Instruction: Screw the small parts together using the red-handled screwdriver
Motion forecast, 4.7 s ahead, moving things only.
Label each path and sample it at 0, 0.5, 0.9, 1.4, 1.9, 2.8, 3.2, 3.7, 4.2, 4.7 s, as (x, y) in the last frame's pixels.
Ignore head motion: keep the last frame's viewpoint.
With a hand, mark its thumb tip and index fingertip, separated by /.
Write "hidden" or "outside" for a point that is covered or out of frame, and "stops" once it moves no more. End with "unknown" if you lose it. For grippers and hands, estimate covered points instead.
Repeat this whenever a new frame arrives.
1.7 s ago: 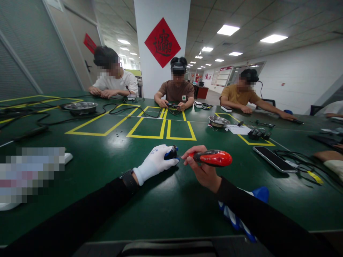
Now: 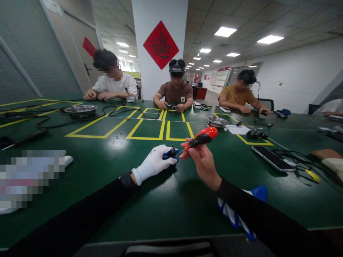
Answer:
red-handled screwdriver: (199, 140) (204, 144) (222, 145) (213, 143) (208, 143) (199, 143) (193, 145) (183, 148) (194, 142) (209, 143)
left hand: (177, 159)/(174, 158) (176, 158)/(174, 156) (177, 163)/(174, 140) (175, 158)/(171, 140) (175, 159)/(176, 140) (150, 139)/(149, 136) (153, 141)/(152, 139) (155, 144)/(156, 141) (156, 139)/(158, 141) (155, 138)/(162, 134)
right hand: (189, 149)/(188, 143) (190, 149)/(189, 145) (213, 144)/(207, 145) (216, 136)/(208, 143) (200, 139)/(200, 141) (194, 141)/(195, 141) (194, 142)/(191, 145) (187, 146)/(184, 146) (201, 139)/(200, 143) (220, 140)/(216, 149)

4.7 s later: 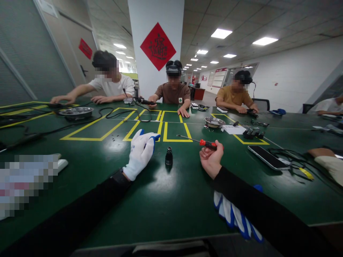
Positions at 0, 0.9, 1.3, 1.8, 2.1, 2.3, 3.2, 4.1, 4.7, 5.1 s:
red-handled screwdriver: (206, 143) (202, 147) (202, 148) (202, 147) (203, 147) (203, 148) (191, 141) (200, 145) stops
left hand: (151, 140)/(158, 136) (173, 163)/(175, 151) (173, 164)/(174, 151) (174, 162)/(174, 152) (174, 161)/(174, 155) (175, 161)/(174, 156) (174, 159)/(173, 149) (174, 162)/(175, 150) (175, 160)/(176, 152) (175, 165)/(176, 152)
right hand: (216, 141)/(212, 149) (210, 141)/(205, 145) (210, 141)/(204, 146) (210, 141)/(204, 145) (211, 140)/(205, 146) (212, 140)/(205, 145) (191, 140)/(192, 137) (196, 146)/(195, 142) stops

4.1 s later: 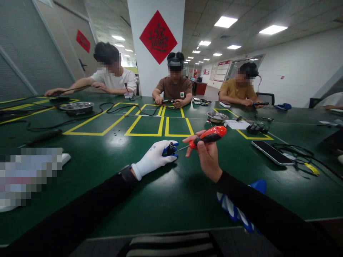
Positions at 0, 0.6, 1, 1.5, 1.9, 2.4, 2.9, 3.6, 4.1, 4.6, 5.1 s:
red-handled screwdriver: (204, 138) (205, 139) (206, 138) (204, 140) (209, 140) (204, 143) (208, 154) (201, 140) (204, 136) stops
right hand: (199, 140)/(199, 136) (201, 140)/(200, 136) (202, 140)/(200, 137) (199, 142)/(198, 138) (204, 141)/(200, 139) (194, 145)/(195, 141) (186, 149)/(194, 151) (190, 144)/(186, 137) (193, 139)/(195, 135) (190, 142)/(196, 140) (192, 141)/(191, 139)

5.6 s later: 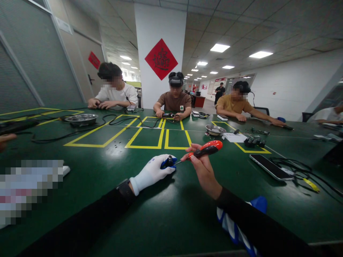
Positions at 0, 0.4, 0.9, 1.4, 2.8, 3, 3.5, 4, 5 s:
red-handled screwdriver: (202, 151) (203, 156) (202, 158) (201, 160) (205, 167) (205, 165) (205, 171) (207, 171) (201, 150)
right hand: (192, 156)/(192, 147) (189, 158)/(195, 155) (187, 160)/(192, 157) (184, 163)/(185, 160) (184, 162)/(187, 166) (185, 160)/(186, 167) (182, 165)/(185, 170) (184, 164)/(187, 170) (196, 153)/(194, 147)

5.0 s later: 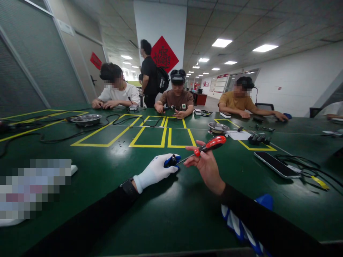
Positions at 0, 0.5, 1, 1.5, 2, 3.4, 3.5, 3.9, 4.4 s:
red-handled screwdriver: (205, 148) (205, 147) (207, 150) (206, 148) (207, 149) (197, 158) (198, 158) (207, 150) (210, 151)
left hand: (178, 167)/(181, 159) (178, 167)/(181, 158) (178, 166)/(180, 158) (179, 168)/(180, 159) (179, 167)/(179, 160) (181, 175)/(180, 151) (180, 172)/(181, 152) (179, 171)/(179, 147) (154, 142)/(157, 133)
right hand: (200, 151)/(198, 144) (197, 150)/(200, 145) (195, 153)/(198, 148) (195, 152)/(197, 149) (196, 152)/(198, 148) (195, 150)/(194, 161) (196, 149)/(195, 161) (211, 143)/(204, 149) (199, 148)/(197, 146)

